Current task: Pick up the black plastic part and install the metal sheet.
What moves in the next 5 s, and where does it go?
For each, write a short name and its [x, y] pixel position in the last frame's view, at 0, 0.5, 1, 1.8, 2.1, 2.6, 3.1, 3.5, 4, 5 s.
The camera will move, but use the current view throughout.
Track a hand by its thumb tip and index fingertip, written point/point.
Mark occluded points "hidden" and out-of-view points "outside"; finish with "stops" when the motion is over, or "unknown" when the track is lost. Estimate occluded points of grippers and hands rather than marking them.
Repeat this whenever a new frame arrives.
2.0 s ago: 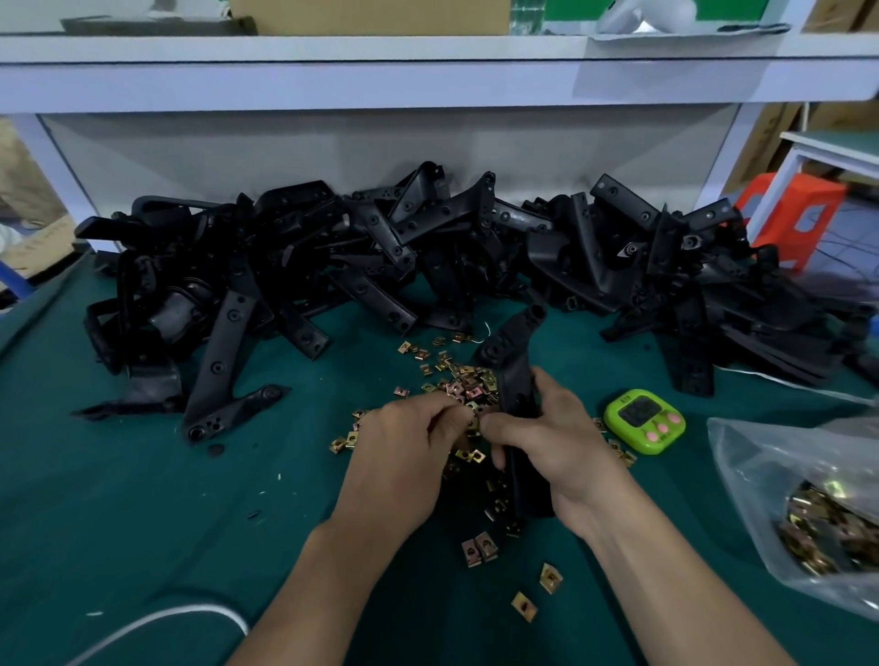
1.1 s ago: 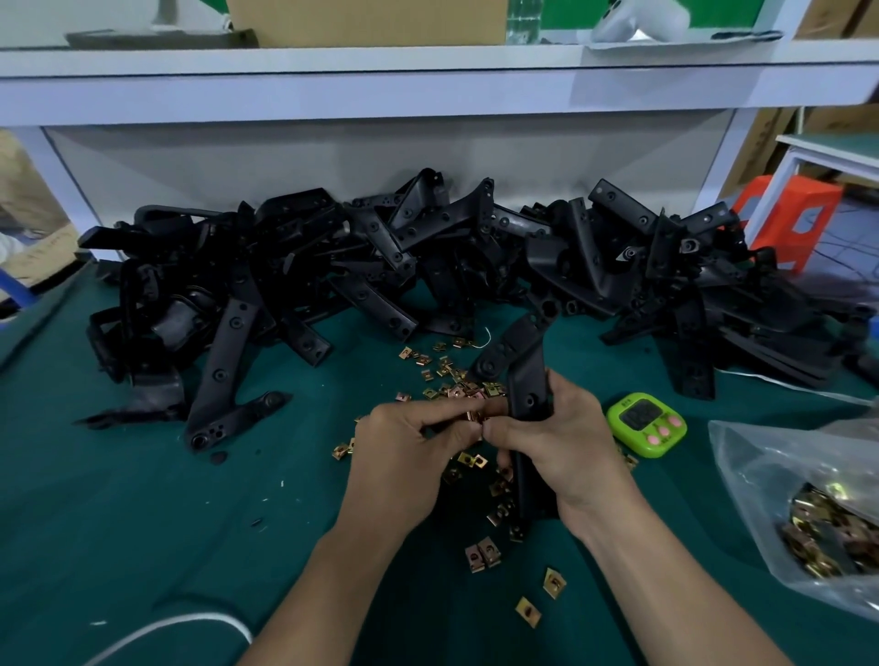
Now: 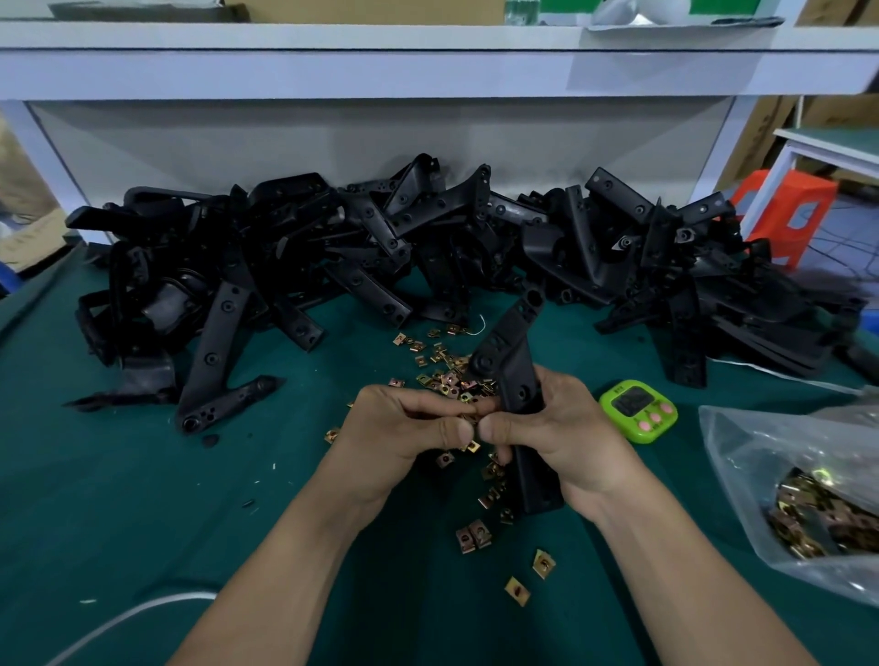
black angled plastic bracket: [521, 389] [521, 384] [512, 400] [529, 389] [524, 389] [517, 390] [519, 395] [525, 392] [536, 382] [538, 382]
brass metal clip: [471, 419] [469, 407] [466, 440] [472, 414] [470, 405] [471, 408] [472, 411] [477, 417] [477, 412] [476, 403]
left hand: [479, 426]/[478, 409] [465, 415]/[469, 400] [479, 455]/[470, 437] [475, 422]/[472, 421] [465, 415]/[468, 398] [458, 431]/[479, 395] [469, 423]/[486, 396] [480, 432]/[487, 398] [433, 398]/[440, 392] [480, 412]/[486, 381]
right hand: [471, 432]/[485, 404] [469, 423]/[490, 403] [468, 453]/[477, 419] [467, 423]/[501, 399] [473, 428]/[486, 403] [472, 429]/[484, 414] [469, 421]/[483, 409] [473, 433]/[489, 416] [492, 414]/[515, 412] [480, 412]/[501, 395]

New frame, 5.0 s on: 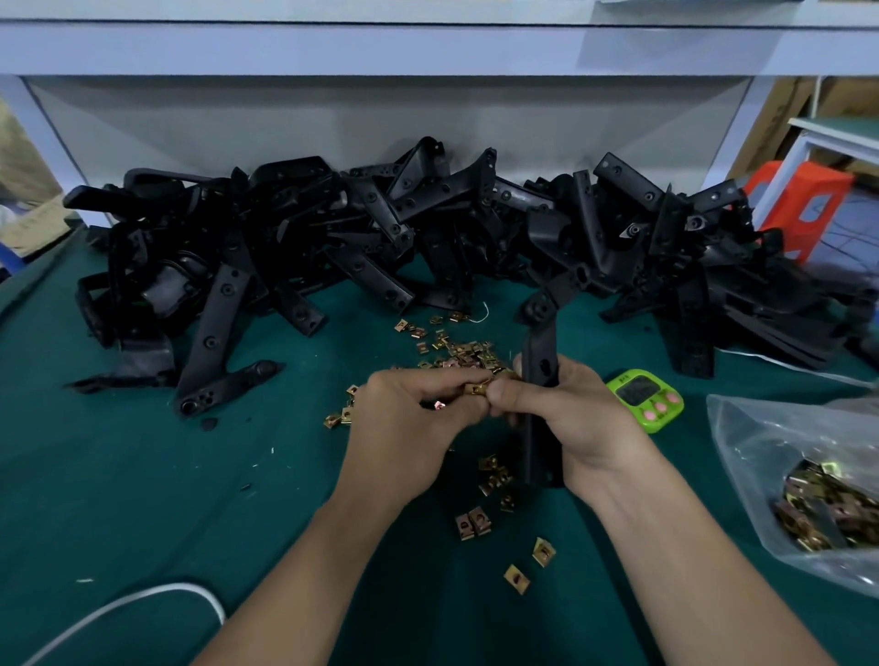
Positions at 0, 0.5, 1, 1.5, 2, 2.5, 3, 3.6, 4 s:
black angled plastic bracket: [541, 368] [531, 375] [533, 367] [518, 384] [522, 386] [523, 385] [510, 389] [515, 393] [541, 375]
brass metal clip: [478, 389] [446, 352] [442, 355] [462, 368] [464, 378] [472, 386] [471, 381] [480, 384] [509, 349]
left hand: [482, 399]/[488, 367] [437, 351]/[456, 334] [438, 361]/[447, 368] [457, 371]/[466, 379] [461, 371]/[466, 376] [471, 394]/[471, 401] [471, 372]/[479, 394] [465, 388]/[470, 408] [467, 411]/[485, 406]
right hand: [481, 398]/[504, 382] [488, 425]/[508, 412] [547, 402]/[539, 386] [544, 416]/[521, 390] [541, 417]/[514, 380] [570, 411]/[549, 407] [537, 422]/[522, 403] [535, 424]/[513, 392] [560, 413]/[547, 398]

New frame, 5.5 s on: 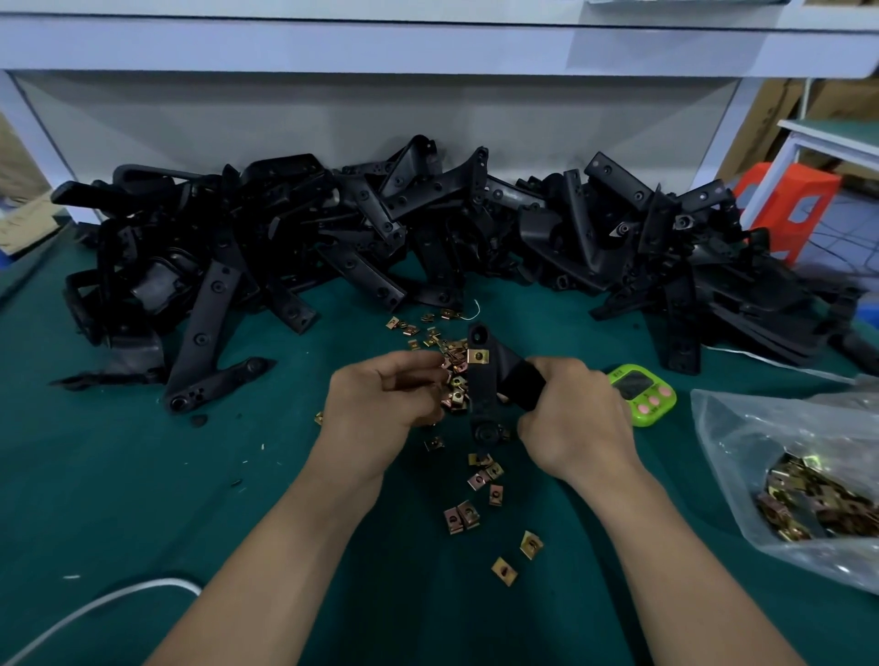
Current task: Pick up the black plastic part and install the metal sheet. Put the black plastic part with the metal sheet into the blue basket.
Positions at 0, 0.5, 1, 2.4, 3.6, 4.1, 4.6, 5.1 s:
black angled plastic bracket: [514, 379] [515, 379] [515, 378] [500, 385] [513, 372] [720, 417] outside hidden
brass metal clip: [478, 356] [478, 355] [477, 356] [459, 379] [472, 351] [654, 295] outside hidden
brass metal clip: [448, 376] [457, 384] [458, 383] [457, 429] hidden hidden hidden hidden
left hand: [433, 399]/[445, 361] [450, 387]/[460, 373] [446, 383]/[452, 377] [465, 443]/[461, 440] [478, 395]/[477, 410] [670, 372]/[648, 308] outside outside
right hand: [528, 416]/[514, 391] [527, 417]/[518, 393] [529, 415]/[518, 392] [527, 414]/[516, 399] [526, 414]/[528, 398] [720, 452]/[724, 381] outside outside

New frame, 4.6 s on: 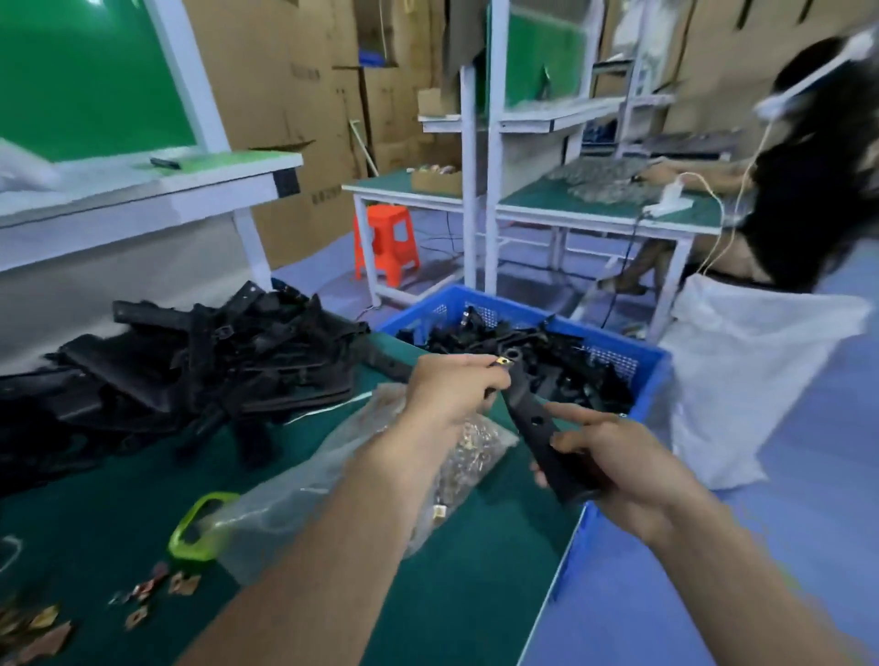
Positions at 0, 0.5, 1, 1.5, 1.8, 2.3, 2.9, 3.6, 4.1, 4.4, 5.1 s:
black angled plastic bracket: hidden hidden hidden hidden hidden hidden [24, 546] outside stops
left hand: [505, 371]/[498, 360] [427, 328]/[431, 340] [173, 393]/[166, 364] outside outside outside outside outside outside outside outside
right hand: [548, 449]/[529, 416] [468, 374]/[458, 368] [213, 387]/[157, 398] outside outside outside outside outside outside outside outside

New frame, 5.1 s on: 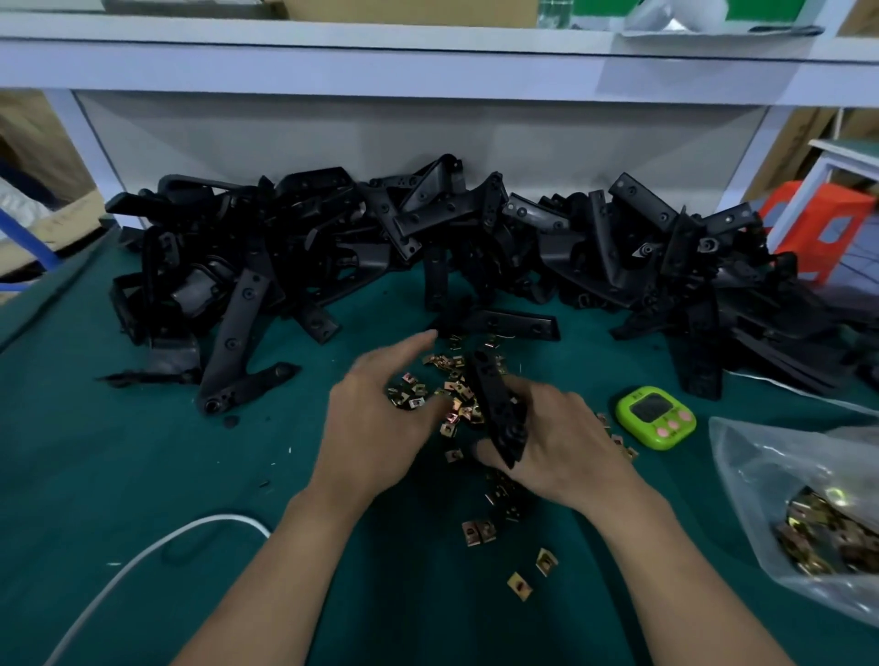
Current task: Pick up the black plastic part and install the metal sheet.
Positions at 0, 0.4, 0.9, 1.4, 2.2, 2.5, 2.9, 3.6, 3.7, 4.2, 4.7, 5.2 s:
black angled plastic bracket: [503, 409] [495, 415] [545, 357] [535, 378] [504, 413] [498, 409] [497, 410] [495, 381] [486, 387] [490, 382] [495, 395] [494, 381]
black angled plastic bracket: hidden [465, 389] [460, 434] [383, 327] [418, 348] stops
brass metal clip: hidden hidden hidden hidden hidden hidden hidden [455, 393] [455, 395] [455, 406] [456, 428] [453, 408]
left hand: [448, 401]/[438, 336] [443, 393]/[456, 368] [407, 388]/[415, 366] [352, 362]/[297, 308] [395, 405]/[408, 402] [383, 397]/[400, 360] [420, 405]/[435, 397] [444, 394]/[450, 386] [441, 392]/[451, 383] [448, 407]/[456, 393] [455, 436]/[463, 418] [445, 411]/[448, 398]
right hand: [476, 436]/[493, 427] [465, 469]/[472, 425] [510, 409]/[518, 386] [522, 387]/[527, 360] [517, 434]/[503, 400] [510, 434]/[498, 401] [510, 435]/[494, 399] [473, 387]/[468, 390] [459, 400]/[465, 399] [459, 403]/[469, 412] [459, 427]/[465, 398] [460, 412]/[471, 415]

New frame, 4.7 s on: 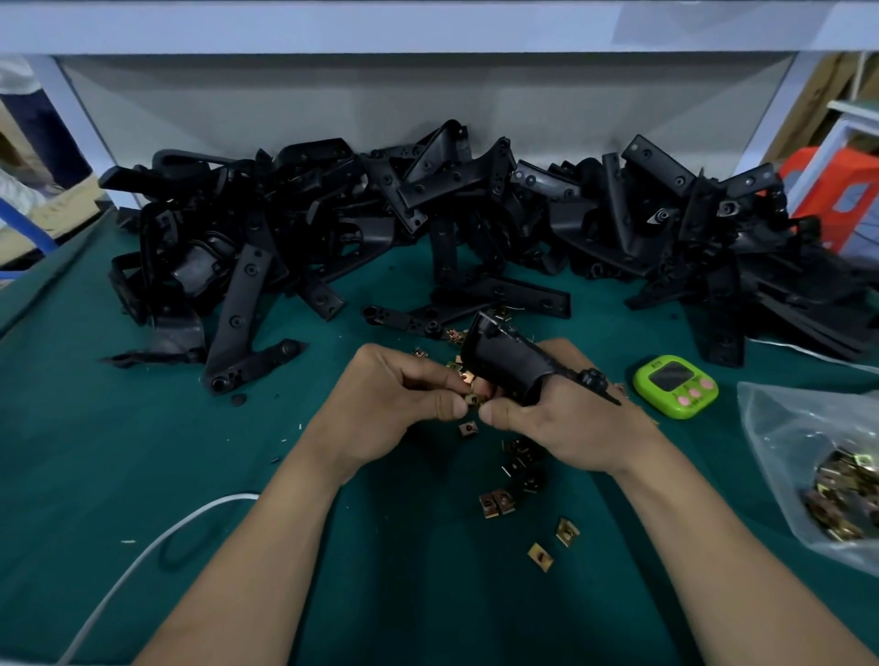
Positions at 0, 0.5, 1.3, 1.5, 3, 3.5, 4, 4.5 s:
black angled plastic bracket: [514, 363] [512, 348] [519, 350] [514, 348] [556, 338] [532, 369] [527, 380] [514, 382]
brass metal clip: [471, 400] [467, 380] [470, 395] [470, 392] [466, 375] [465, 372] [464, 368] [475, 373]
left hand: [471, 407]/[479, 388] [459, 384]/[462, 370] [463, 395]/[467, 386] [466, 395]/[472, 386] [462, 379]/[461, 359] [481, 423]/[481, 414] [470, 374]/[474, 360] [476, 370]/[477, 360]
right hand: [475, 399]/[480, 370] [475, 384]/[487, 386] [478, 393]/[488, 387] [472, 387]/[479, 380] [489, 384]/[488, 373] [529, 391]/[519, 386] [535, 398]/[512, 371] [520, 395]/[505, 357]

